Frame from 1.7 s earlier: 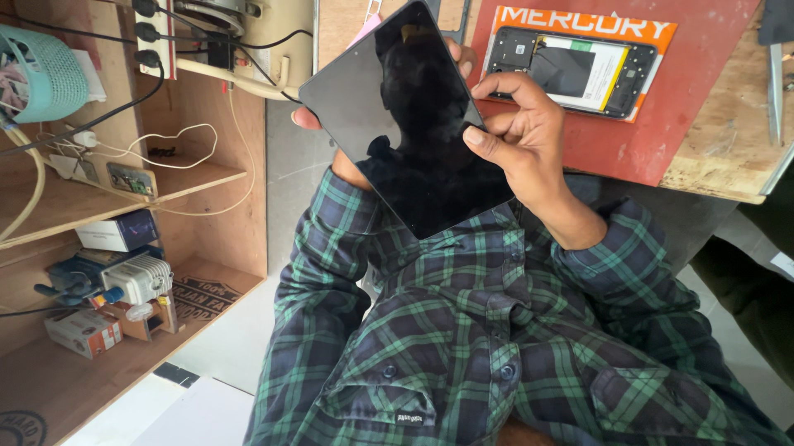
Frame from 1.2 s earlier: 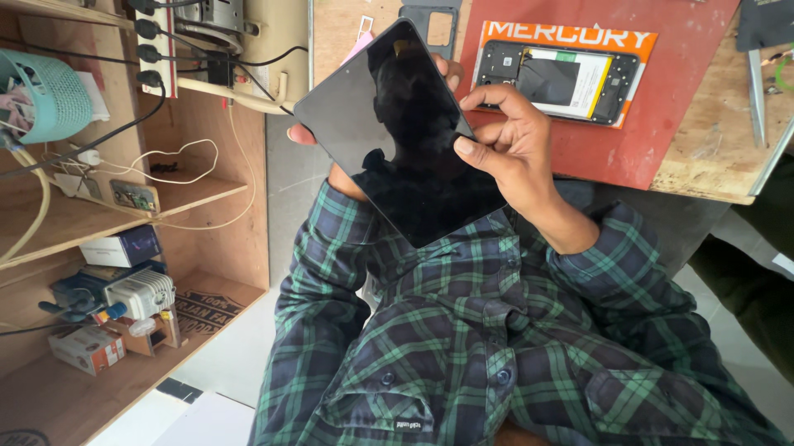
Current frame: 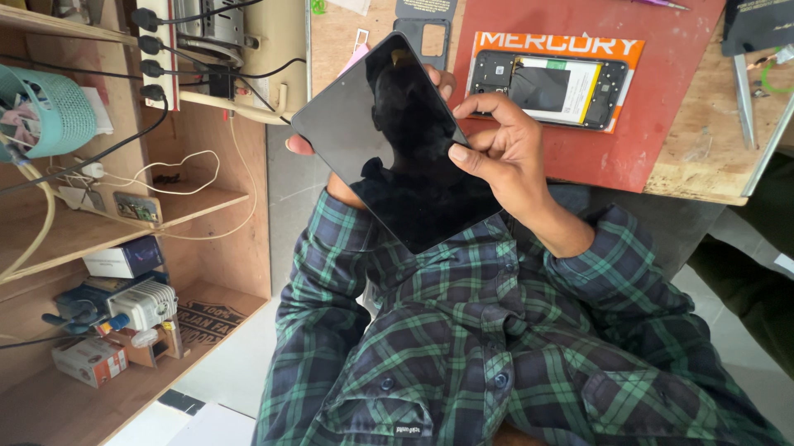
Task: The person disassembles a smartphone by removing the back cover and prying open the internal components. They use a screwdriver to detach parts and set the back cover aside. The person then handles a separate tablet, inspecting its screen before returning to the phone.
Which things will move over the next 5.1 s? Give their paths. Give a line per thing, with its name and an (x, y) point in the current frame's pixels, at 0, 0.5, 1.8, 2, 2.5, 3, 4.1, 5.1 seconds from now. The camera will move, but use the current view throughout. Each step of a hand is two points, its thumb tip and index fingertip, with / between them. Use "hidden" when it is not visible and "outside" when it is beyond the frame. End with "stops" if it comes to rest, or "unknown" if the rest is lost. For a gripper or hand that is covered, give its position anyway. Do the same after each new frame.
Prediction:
left hand: (278, 161)/(404, 70) (275, 159)/(403, 61) (275, 150)/(407, 60) (276, 150)/(403, 60) (281, 153)/(408, 59) (298, 139)/(416, 51) (312, 136)/(406, 50) (334, 131)/(406, 48)
right hand: (454, 149)/(461, 115) (453, 150)/(463, 115) (455, 150)/(461, 115) (453, 149)/(463, 102) (455, 149)/(480, 65) (462, 146)/(487, 60) (457, 148)/(479, 64) (454, 149)/(476, 66)

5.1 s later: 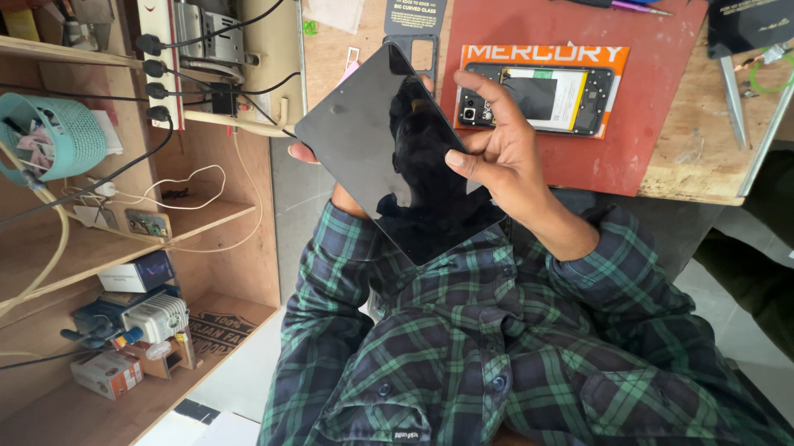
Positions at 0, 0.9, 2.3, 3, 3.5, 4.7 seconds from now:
black tablet: (399, 152) (424, 123) (428, 107) (387, 77) (396, 81) (389, 26)
left hand: (328, 147)/(394, 65) (327, 71)/(327, 73) (407, 127)/(409, 102) (344, 81)/(361, 57) (354, 83)/(375, 65) (383, 74)/(362, 44)
right hand: (447, 159)/(464, 78) (469, 130)/(504, 42) (485, 107)/(525, 25) (493, 160)/(515, 193) (496, 153)/(512, 190) (473, 338)/(487, 325)

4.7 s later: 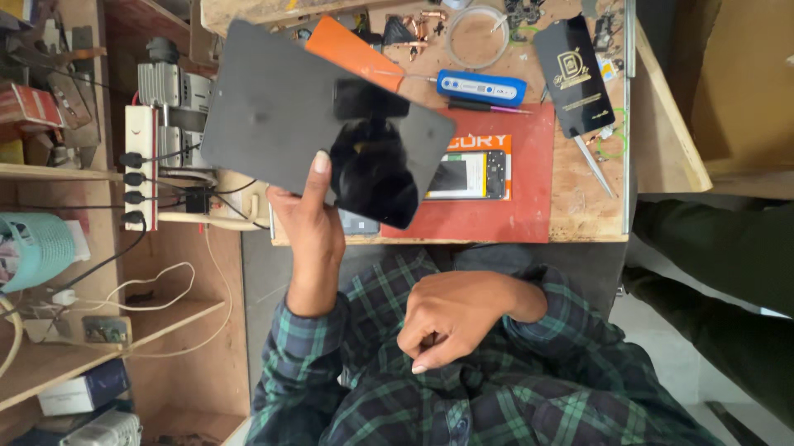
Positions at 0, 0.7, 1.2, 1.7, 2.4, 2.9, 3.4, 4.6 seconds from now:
black tablet: (325, 124) (372, 112) (509, 114) (776, 109) hidden hidden hidden hidden
black and purple screwdriver: (488, 108) (488, 108) (488, 108) (488, 108) (488, 108) (470, 94) (418, 132) (402, 152)
left hand: (324, 158)/(307, 137) (363, 159)/(350, 143) (496, 169)/(487, 150) (203, 433)/outside (417, 219)/(417, 190) (405, 195)/(396, 166) (415, 201)/(405, 165) (412, 199)/(405, 164)
right hand: (422, 371)/(435, 359) (402, 302)/(404, 291) (390, 272)/(387, 264) (408, 239)/(404, 230) (478, 114)/(484, 84) (488, 95)/(492, 88) (422, 138)/(435, 96) (417, 153)/(414, 127)

